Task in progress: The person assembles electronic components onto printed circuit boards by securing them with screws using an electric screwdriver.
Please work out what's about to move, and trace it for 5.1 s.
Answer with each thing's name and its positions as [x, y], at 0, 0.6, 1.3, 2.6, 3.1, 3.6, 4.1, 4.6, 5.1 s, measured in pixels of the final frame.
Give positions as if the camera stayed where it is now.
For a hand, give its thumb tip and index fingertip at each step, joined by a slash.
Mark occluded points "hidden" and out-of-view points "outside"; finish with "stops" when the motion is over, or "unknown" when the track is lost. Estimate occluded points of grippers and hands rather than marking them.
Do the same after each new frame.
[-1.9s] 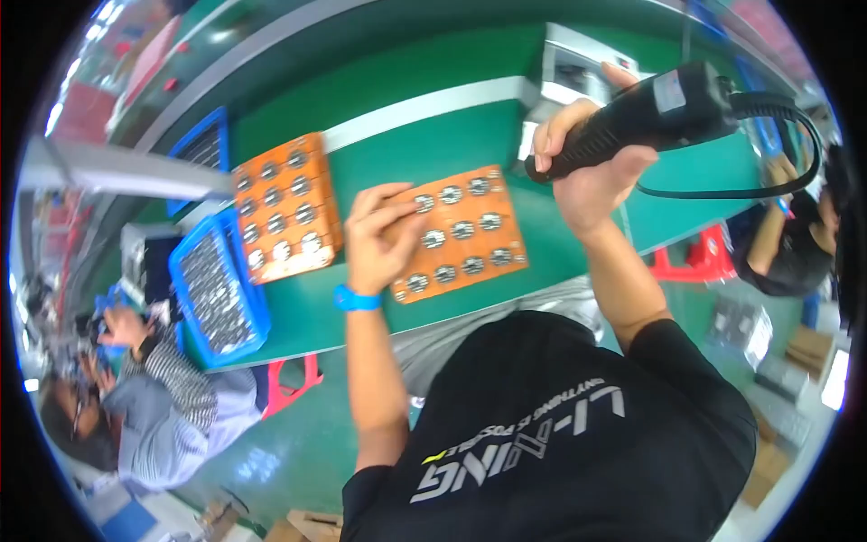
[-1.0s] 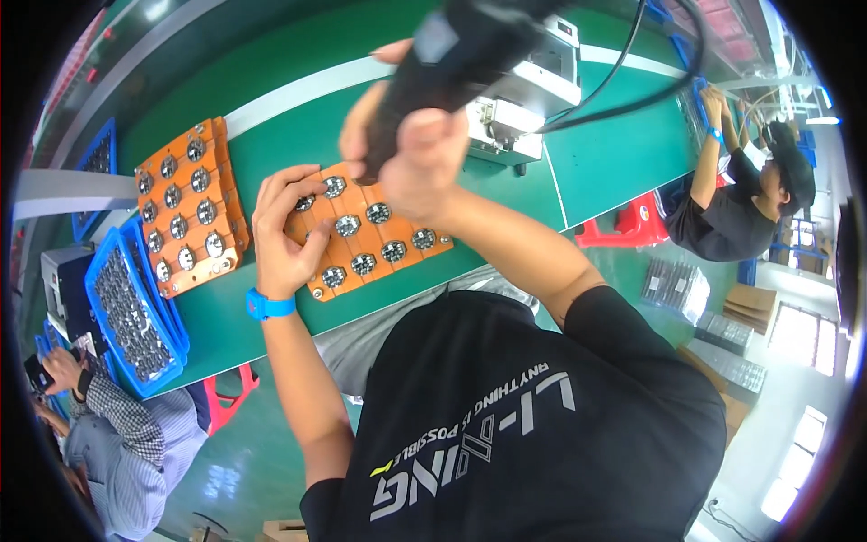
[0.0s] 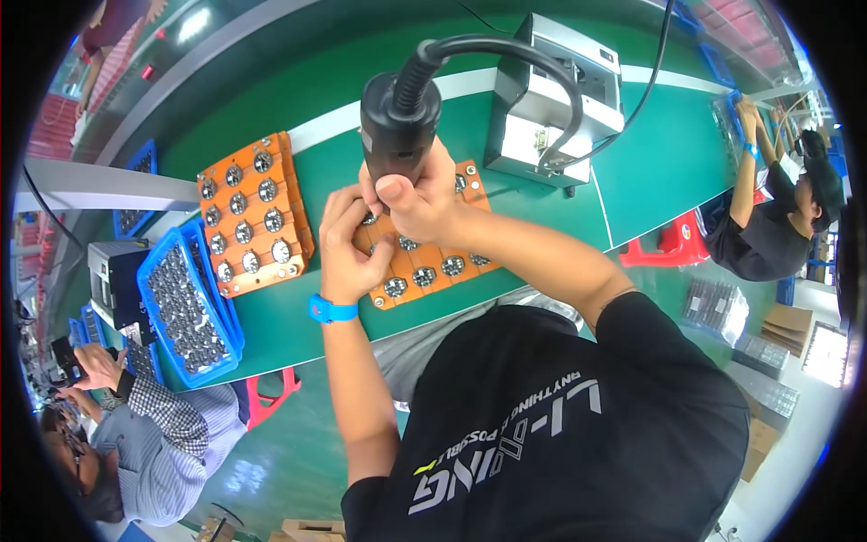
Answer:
black electric screwdriver: [400, 125] [364, 116] [666, 110] [361, 126] [352, 133] [326, 124] [675, 116] [593, 107] [345, 129]
left hand: [385, 236]/[377, 208] [369, 228]/[361, 206] [352, 222]/[353, 218] [362, 222]/[361, 217] [362, 222]/[360, 216] [360, 223]/[359, 216] [356, 222]/[355, 219] [342, 226]/[349, 205] [335, 231]/[344, 207]
right hand: [368, 185]/[361, 137] [342, 167]/[340, 123] [684, 144]/[624, 69] [333, 194]/[326, 123] [327, 198]/[327, 143] [310, 180]/[308, 125] [696, 231]/[692, 129] [610, 125]/[538, 74] [332, 177]/[315, 124]

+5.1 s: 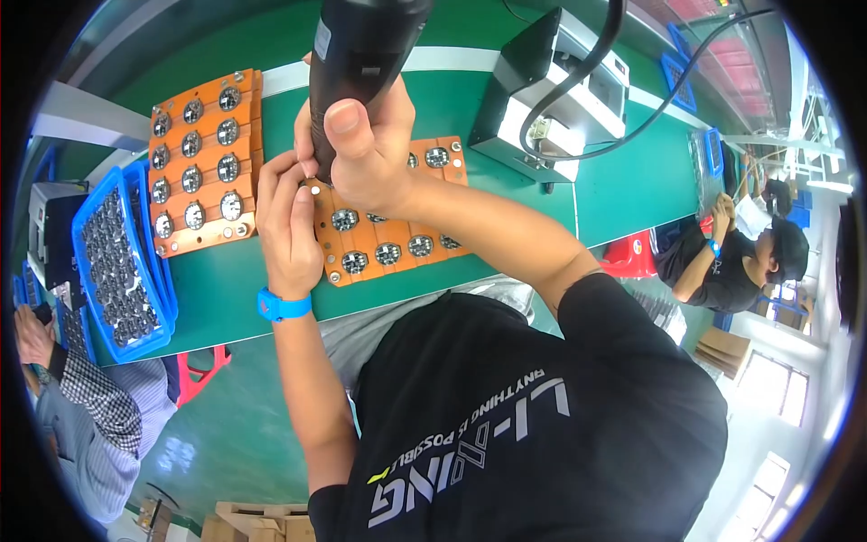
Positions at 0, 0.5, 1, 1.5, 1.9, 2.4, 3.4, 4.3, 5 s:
black electric screwdriver: [355, 65] [323, 74] [273, 81] [686, 100] [696, 98] [729, 127] [718, 104] [710, 96] [695, 85]
orange fixture plate with round circuit boards: [392, 211] [392, 211] [392, 211] [401, 206] [394, 125] [341, 0] outside stops
orange fixture plate with round circuit boards: [202, 161] [202, 161] [202, 161] [202, 161] [202, 161] [202, 161] [190, 164] [203, 153] [365, 192]
left hand: [300, 190]/[314, 165] [303, 189]/[314, 170] [300, 188]/[300, 147] [387, 274]/[377, 143] [382, 188]/[361, 64] [374, 2]/outside [237, 154]/[130, 139] [256, 158]/[153, 81] [401, 237]/[364, 118]
right hand: [331, 114]/[315, 57] [296, 141]/[295, 82] [255, 145]/[262, 80] [738, 100]/outside [757, 172]/[736, 91] [760, 189]/[767, 99] [759, 162]/[756, 84] [758, 152]/[752, 81] [753, 137]/[739, 62]

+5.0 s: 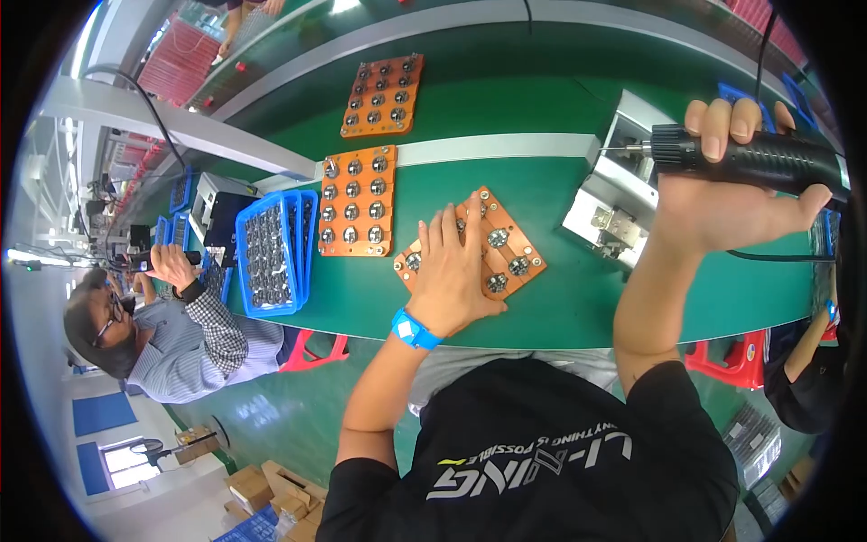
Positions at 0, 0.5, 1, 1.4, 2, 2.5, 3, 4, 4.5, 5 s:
black electric screwdriver: [745, 159] [742, 147] [760, 201] [723, 222] [673, 244] [607, 289] [584, 309] [730, 270] [684, 231] [579, 253]
left hand: [492, 297]/[468, 197] [249, 306]/[256, 286] [261, 322]/[256, 310] [473, 324]/[387, 264] [457, 326]/[390, 260] [504, 299]/[502, 287] stops
right hand: [821, 215]/[784, 109] [806, 186]/[772, 102] [811, 243]/[748, 123] [713, 270]/[699, 162] [684, 279]/[654, 186] [586, 338]/[587, 229] [554, 344]/[563, 238] [740, 327]/[735, 198] [683, 258]/[662, 183] [560, 297]/[549, 210]

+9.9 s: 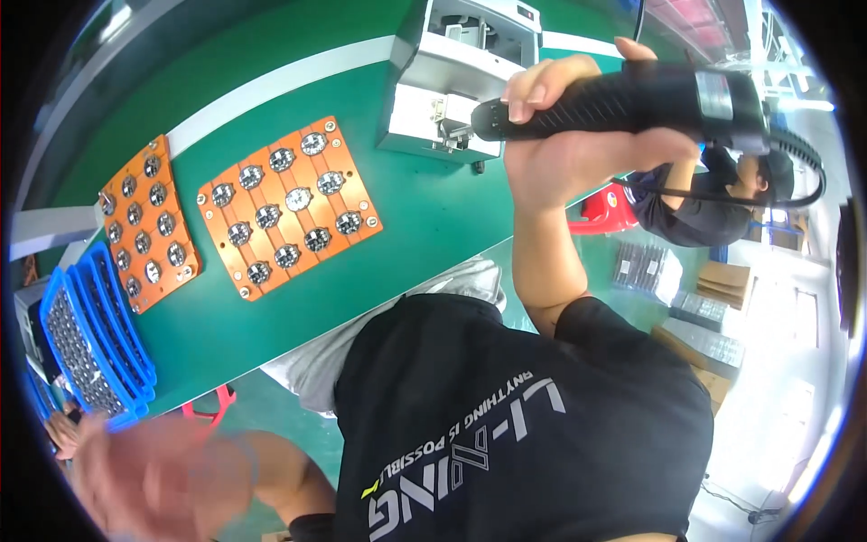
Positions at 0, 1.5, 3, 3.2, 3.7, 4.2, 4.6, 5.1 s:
black electric screwdriver: [623, 108] [382, 210] [404, 153] [367, 162] [278, 185] [499, 99] [599, 58] [438, 152]
left hand: [164, 421]/[111, 375] [327, 265]/[316, 248] [322, 263]/[313, 253] [323, 264]/[310, 254] [314, 270]/[306, 253] [315, 263]/[308, 255] [289, 275]/[277, 265] [276, 274]/[268, 264]
right hand: [693, 169]/[598, 25] [351, 272]/[292, 156] [462, 228]/[326, 123] [393, 235]/[301, 149] [257, 261]/[254, 201] [495, 166]/[426, 75] [630, 82]/[543, 16] [463, 232]/[342, 115]

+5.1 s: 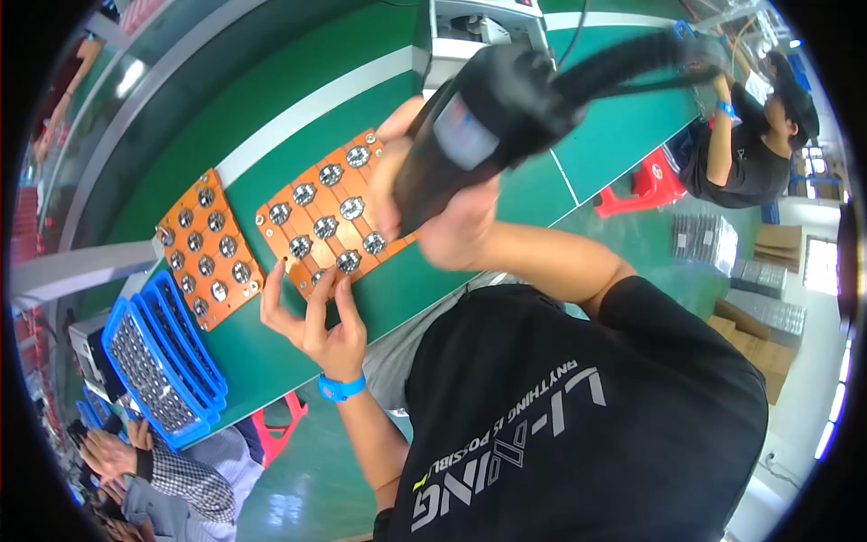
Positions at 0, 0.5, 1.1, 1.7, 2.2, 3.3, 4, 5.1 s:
black electric screwdriver: [467, 138] [371, 197] [287, 173] [583, 48] [385, 160] [384, 146] [522, 73] [268, 225]
left hand: [338, 281]/[329, 273] [354, 274]/[346, 267] [357, 278]/[343, 266] [351, 287]/[330, 270] [362, 285]/[337, 270] [353, 284]/[318, 261] [324, 294]/[308, 283] [327, 285]/[322, 282]
right hand: [498, 200]/[377, 123] [378, 280]/[316, 185] [284, 248]/[271, 185] [613, 56]/[535, 17] [425, 224]/[320, 155] [414, 219]/[333, 129] [562, 73]/[466, 55] [269, 301]/[245, 229]

